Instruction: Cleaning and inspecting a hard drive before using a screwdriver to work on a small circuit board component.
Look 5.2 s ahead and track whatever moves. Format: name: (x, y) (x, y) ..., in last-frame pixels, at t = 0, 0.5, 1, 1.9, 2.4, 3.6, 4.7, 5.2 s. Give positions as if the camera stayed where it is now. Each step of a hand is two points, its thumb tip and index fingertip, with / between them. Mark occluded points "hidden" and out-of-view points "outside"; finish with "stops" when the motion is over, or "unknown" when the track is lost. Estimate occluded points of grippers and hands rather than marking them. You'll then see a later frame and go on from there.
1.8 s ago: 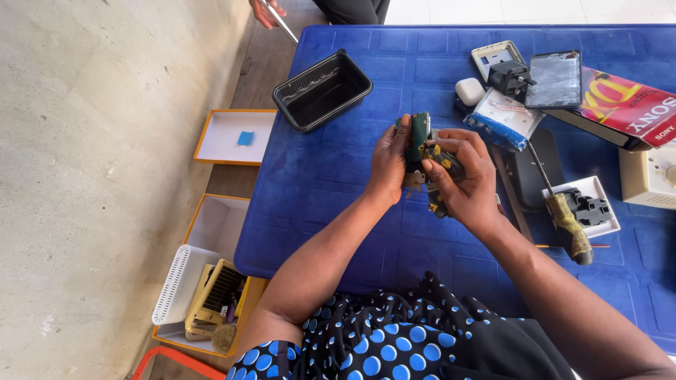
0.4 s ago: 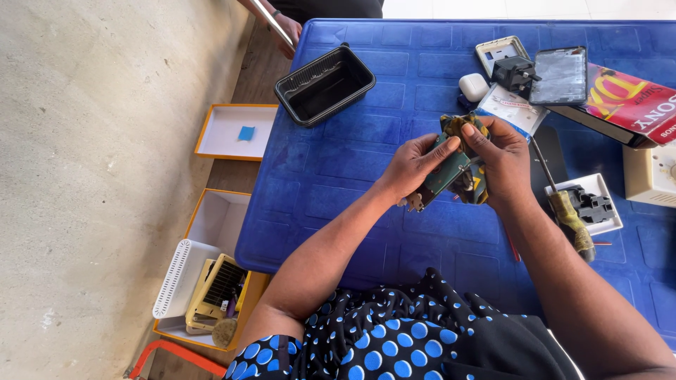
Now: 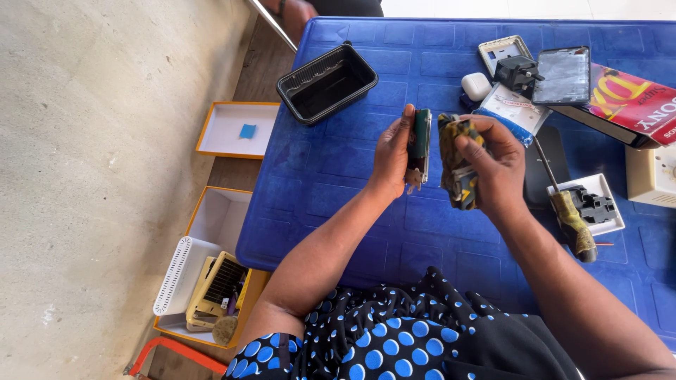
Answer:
laptop hard drive with metal bracket: (420, 147) (408, 138) (411, 155) (412, 156) (402, 151) (424, 166) (405, 145) (425, 125)
yellow and dark patterned cloth: (458, 161) (432, 178) (434, 181) (439, 174) (432, 185) (452, 166) (434, 180) (462, 170)
left hand: (408, 110)/(422, 129) (390, 106)/(407, 123) (403, 117)/(425, 138) (399, 118)/(441, 133) (390, 121)/(431, 132) (421, 127)/(447, 152) (383, 115)/(413, 129) (405, 117)/(414, 106)
right hand: (460, 139)/(461, 128) (413, 183)/(422, 165) (418, 177)/(425, 161) (421, 170)/(431, 153) (411, 187)/(418, 170) (437, 151)/(447, 142) (412, 182)/(429, 161) (466, 137)/(468, 131)

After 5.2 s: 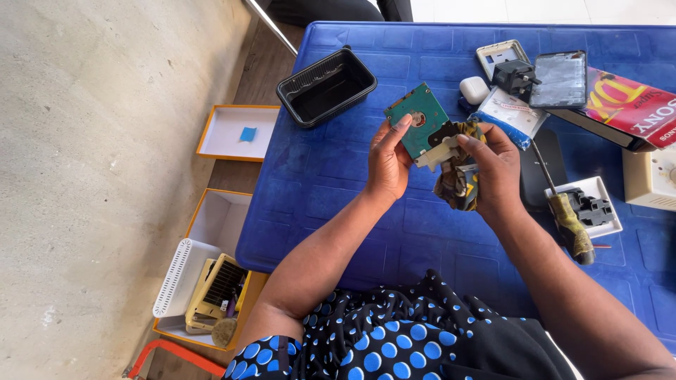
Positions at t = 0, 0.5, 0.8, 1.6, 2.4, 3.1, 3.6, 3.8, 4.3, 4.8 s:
laptop hard drive with metal bracket: (424, 126) (429, 126) (415, 117) (424, 120) (428, 122) (428, 126) (424, 128) (423, 129) (429, 138) (430, 140)
yellow and dark patterned cloth: (461, 171) (467, 161) (477, 150) (481, 145) (464, 143) (482, 147) (465, 147) (463, 149) (472, 155) (469, 162)
left hand: (404, 118)/(412, 108) (423, 127)/(425, 118) (411, 117)/(413, 111) (428, 128)/(429, 122) (432, 129)/(434, 127) (427, 130)/(431, 127) (425, 129)/(430, 121) (426, 128)/(431, 122) (429, 133)/(437, 134) (429, 134)/(434, 133)
right hand: (465, 138)/(467, 132) (474, 129)/(479, 125) (491, 124)/(493, 119) (465, 135)/(478, 126) (449, 147)/(458, 132) (471, 128)/(483, 119) (451, 144)/(461, 129) (448, 148)/(458, 133) (462, 134)/(472, 125) (466, 131)/(466, 126)

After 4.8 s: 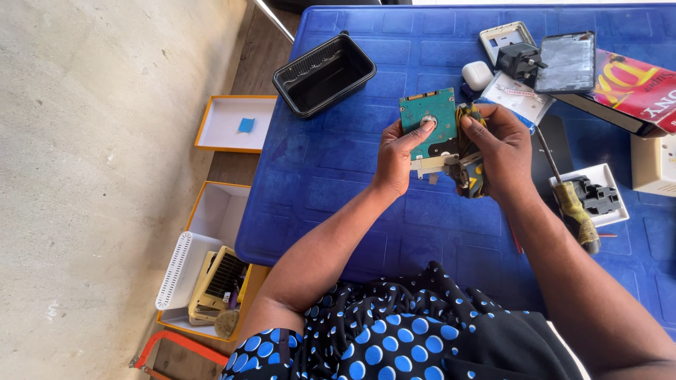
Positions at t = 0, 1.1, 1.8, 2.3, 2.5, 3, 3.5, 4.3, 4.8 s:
laptop hard drive with metal bracket: (430, 129) (432, 129) (431, 139) (434, 139) (439, 142) (443, 147) (421, 134) (401, 124) (399, 123)
yellow and dark patterned cloth: (470, 151) (464, 158) (459, 156) (462, 150) (474, 144) (471, 146) (458, 148) (435, 159) (461, 149)
left hand: (428, 123)/(434, 122) (432, 118)/(432, 111) (427, 114)/(445, 113) (434, 117)/(446, 113) (444, 124)/(453, 122) (448, 126)/(458, 127) (426, 112)/(444, 109) (383, 100)/(430, 92) (370, 98)/(408, 95)
right hand: (467, 119)/(467, 114) (461, 122)/(462, 124) (453, 128)/(456, 119) (453, 133)/(465, 123) (471, 119)/(483, 111) (477, 111)/(481, 109) (451, 129)/(459, 120) (416, 162)/(427, 144) (453, 127)/(462, 121)

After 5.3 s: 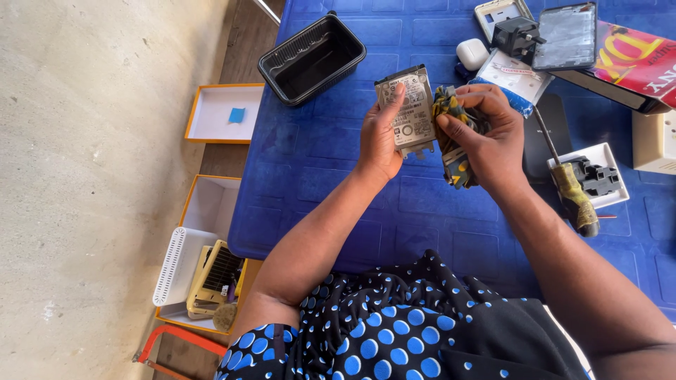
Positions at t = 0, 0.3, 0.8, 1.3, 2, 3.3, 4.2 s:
laptop hard drive with metal bracket: (409, 108) (416, 115) (428, 125) (427, 119) (435, 109) (433, 110) (416, 107)
yellow and dark patterned cloth: (454, 137) (458, 135) (469, 126) (473, 124) (475, 116) (479, 123) (472, 126)
left hand: (397, 88)/(411, 88) (412, 94)/(425, 94) (434, 110)/(439, 107) (430, 103)/(437, 104) (445, 113)/(448, 93) (427, 112)/(455, 86) (422, 111)/(446, 87)
right hand: (440, 120)/(452, 109) (444, 117)/(456, 104) (468, 99)/(480, 93) (479, 92)/(487, 85) (458, 100)/(473, 97) (475, 96)/(489, 89) (456, 111)/(472, 100)

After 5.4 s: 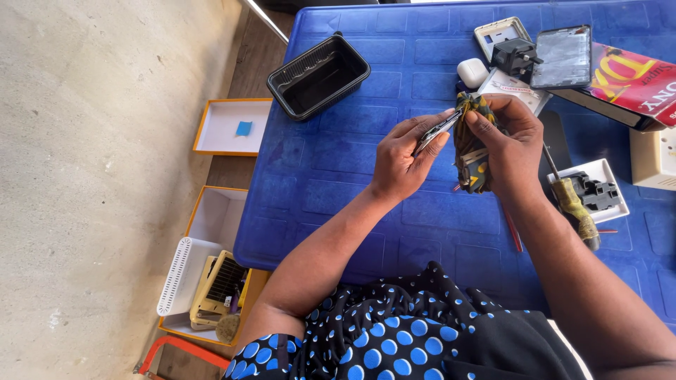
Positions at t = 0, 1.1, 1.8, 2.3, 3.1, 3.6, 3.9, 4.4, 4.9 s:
laptop hard drive with metal bracket: (438, 130) (396, 117) (395, 117) (403, 118) (414, 113) (425, 117) (421, 116) (414, 114) (414, 113)
yellow and dark patterned cloth: (473, 144) (446, 163) (443, 169) (451, 170) (468, 140) (473, 144) (467, 150) (461, 155) (465, 151)
left hand: (446, 135)/(450, 111) (386, 103)/(396, 103) (384, 103)/(394, 103) (401, 109)/(409, 108) (424, 118)/(429, 111) (435, 125)/(441, 118) (430, 125)/(437, 116) (422, 121)/(427, 111) (420, 119)/(425, 110)
right hand: (471, 116)/(478, 107) (429, 143)/(435, 135) (423, 149)/(425, 138) (436, 144)/(439, 134) (447, 130)/(465, 112) (464, 115)/(477, 107) (458, 120)/(469, 113) (449, 129)/(458, 121) (459, 120)/(467, 114)

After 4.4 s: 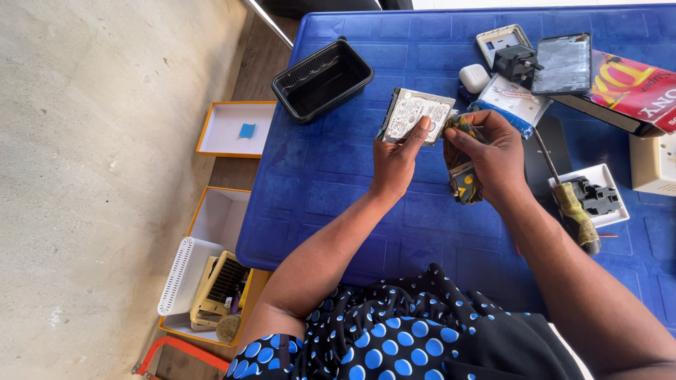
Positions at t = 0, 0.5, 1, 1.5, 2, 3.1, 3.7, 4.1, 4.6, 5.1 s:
yellow and dark patterned cloth: (463, 158) (467, 154) (470, 151) (469, 155) (473, 149) (460, 159) (481, 140) (472, 148) (477, 146) (461, 158)
right hand: (451, 132)/(460, 125) (461, 124)/(469, 118) (466, 119)/(474, 104) (467, 119)/(467, 119) (479, 111)/(478, 109) (455, 129)/(453, 122) (501, 109)/(490, 93) (469, 117)/(472, 102) (484, 111)/(482, 101) (469, 124)/(460, 105)

